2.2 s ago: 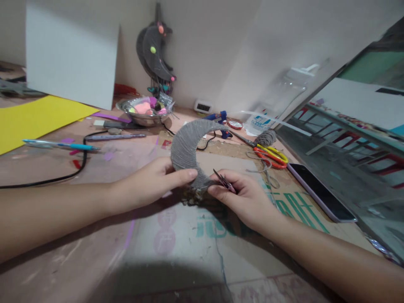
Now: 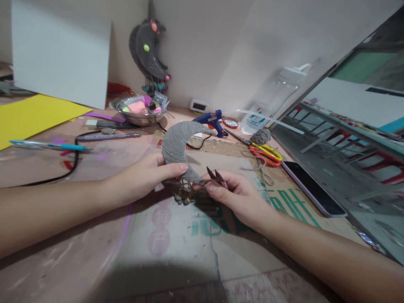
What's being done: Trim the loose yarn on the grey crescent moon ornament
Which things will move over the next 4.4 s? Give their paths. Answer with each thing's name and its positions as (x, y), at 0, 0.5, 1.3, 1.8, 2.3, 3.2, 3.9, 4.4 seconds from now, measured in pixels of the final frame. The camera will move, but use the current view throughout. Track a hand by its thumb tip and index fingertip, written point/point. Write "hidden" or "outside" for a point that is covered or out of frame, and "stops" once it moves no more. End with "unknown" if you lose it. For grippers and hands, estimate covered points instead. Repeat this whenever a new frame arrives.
grey yarn-wrapped crescent moon: (175, 150) (178, 157) (184, 153) (183, 154) (181, 155) stops
pink thread snips: (222, 183) (225, 169) (220, 185) (216, 171) (212, 181) (211, 180) (213, 179) (208, 182)
left hand: (191, 168)/(194, 176) (191, 176)/(190, 185) (191, 167)/(190, 180) (192, 167)/(189, 183) (191, 169)/(178, 185) (191, 169)/(180, 186) (191, 168)/(184, 185) (191, 171)/(179, 187)
right hand: (204, 187)/(197, 188) (215, 173)/(208, 168) (204, 188)/(206, 194) (214, 176)/(205, 169) (212, 186)/(202, 174) (211, 185)/(204, 175) (211, 185)/(205, 177) (209, 187)/(203, 179)

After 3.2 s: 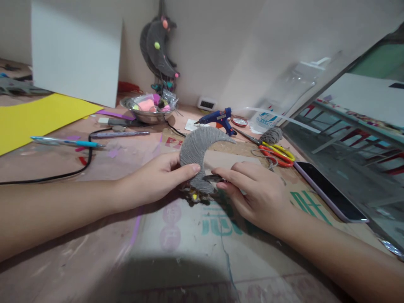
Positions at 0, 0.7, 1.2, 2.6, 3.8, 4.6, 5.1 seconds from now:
pink thread snips: (222, 179) (225, 178) (219, 181) (235, 187) (224, 180) stops
left hand: (202, 167)/(192, 184) (203, 166)/(195, 183) (202, 170)/(191, 185) (202, 181)/(195, 190) (201, 163)/(190, 184) stops
right hand: (222, 184)/(215, 174) (223, 184)/(216, 176) (221, 186)/(213, 178) (217, 188)/(219, 193) (224, 185)/(217, 176) stops

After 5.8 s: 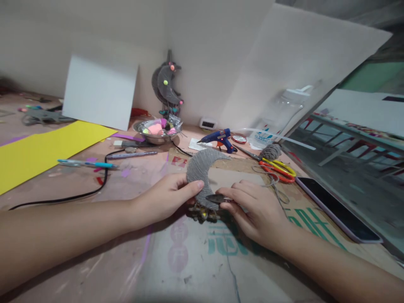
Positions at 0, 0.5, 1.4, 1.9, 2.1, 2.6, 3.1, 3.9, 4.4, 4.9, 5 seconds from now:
grey yarn-wrapped crescent moon: (198, 172) (198, 170) (198, 167) (197, 169) (201, 177) (203, 179) (204, 177) (199, 175) stops
pink thread snips: (224, 199) (229, 193) (239, 200) (238, 198) (236, 194) (232, 203) (231, 200) (227, 195) stops
left hand: (206, 183)/(198, 200) (206, 182)/(196, 198) (207, 191)/(202, 201) (207, 181)/(203, 193) (210, 189)/(207, 200) (211, 195)/(209, 203) (211, 197)/(211, 205) (206, 190)/(207, 195) (205, 189)/(203, 197) (205, 189)/(203, 199) (205, 189)/(207, 196)
right hand: (226, 203)/(219, 196) (229, 199)/(223, 191) (225, 200)/(223, 207) (224, 199)/(222, 202) (224, 199)/(217, 193) (214, 205)/(218, 212) (214, 201)/(222, 210) (226, 200)/(219, 190) (224, 202)/(218, 193) stops

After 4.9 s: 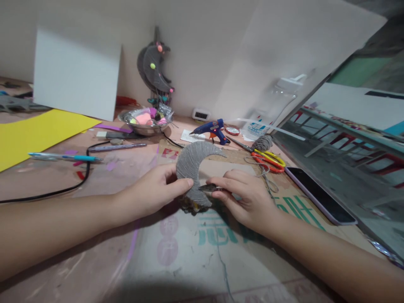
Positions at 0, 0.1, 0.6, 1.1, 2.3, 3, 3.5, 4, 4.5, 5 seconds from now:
grey yarn-wrapped crescent moon: (187, 168) (188, 168) (187, 166) (188, 168) (188, 168) (188, 170) (188, 167) (189, 169) (190, 157) (194, 180)
pink thread snips: (216, 188) (216, 188) (219, 187) (216, 190) (215, 190) (214, 191) (216, 192) (214, 192) (225, 170) (224, 178)
left hand: (195, 181)/(193, 191) (195, 180)/(197, 187) (194, 180)/(198, 183) (193, 181)/(197, 187) (194, 182)/(195, 190) (194, 182)/(191, 191) (195, 182)/(194, 190) (195, 184)/(200, 189) (198, 176)/(192, 187) unknown
right hand: (215, 193)/(208, 184) (215, 193)/(208, 185) (217, 192)/(211, 186) (217, 194)/(211, 185) (215, 195)/(209, 187) (214, 195)/(209, 189) (216, 198)/(211, 189) (214, 197)/(208, 188) (220, 175)/(213, 165) (217, 178)/(208, 172)

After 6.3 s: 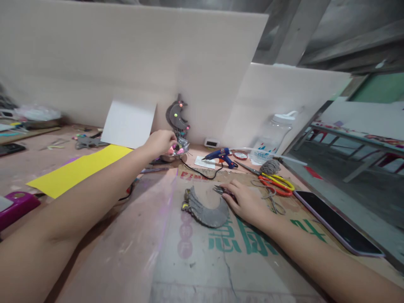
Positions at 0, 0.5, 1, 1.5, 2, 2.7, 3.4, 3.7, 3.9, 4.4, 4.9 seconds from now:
pink thread snips: (223, 191) (231, 195) stops
strand of grey yarn: hidden (214, 153) (204, 180) (208, 175) (217, 180) (219, 172) (217, 172) (218, 167) (217, 165) (213, 169) (215, 179)
left hand: (177, 143)/(176, 144) (206, 148)/(209, 151) (216, 168)/(224, 167) (204, 166)/(200, 174) (213, 176)/(209, 184) (211, 170)/(201, 177) (213, 163)/(207, 169) (212, 159)/(207, 162) (209, 155)/(203, 158) (205, 148)/(202, 152) (210, 161)/(207, 163)
right hand: (225, 194)/(220, 188) (233, 184)/(227, 175) (229, 161)/(228, 170) (250, 170)/(263, 181) (223, 179)/(222, 186) (234, 175)/(228, 171) (219, 184)/(222, 188) (221, 175)/(225, 180) (224, 169)/(226, 175) (218, 183)/(215, 181) (223, 173)/(222, 176)

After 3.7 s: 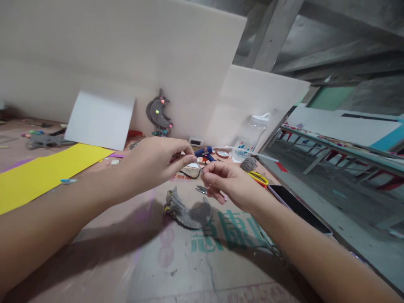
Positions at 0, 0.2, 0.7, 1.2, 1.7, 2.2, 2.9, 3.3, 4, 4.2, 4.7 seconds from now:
strand of grey yarn: (199, 166) (199, 164) (194, 168) (197, 178) (207, 175) (200, 185) (207, 174) (206, 174) (197, 181) (203, 180) (198, 194)
left hand: (193, 157)/(188, 161) (190, 153)/(184, 156) (186, 147)/(183, 151) (191, 160)/(189, 162) (211, 177)/(213, 181) (208, 183)/(207, 191) (213, 184)/(219, 178) (210, 174)/(205, 185) (209, 173)/(203, 183) (209, 178)/(202, 190) (206, 181)/(196, 193)
right hand: (202, 175)/(207, 179) (205, 168)/(208, 174) (199, 182)/(197, 180) (204, 172)/(204, 175) (209, 168)/(204, 167) (203, 176)/(199, 175) (211, 169)/(209, 171) (210, 169)/(209, 171) (206, 168)/(207, 169) (208, 167)/(211, 171) (205, 178)/(195, 165)

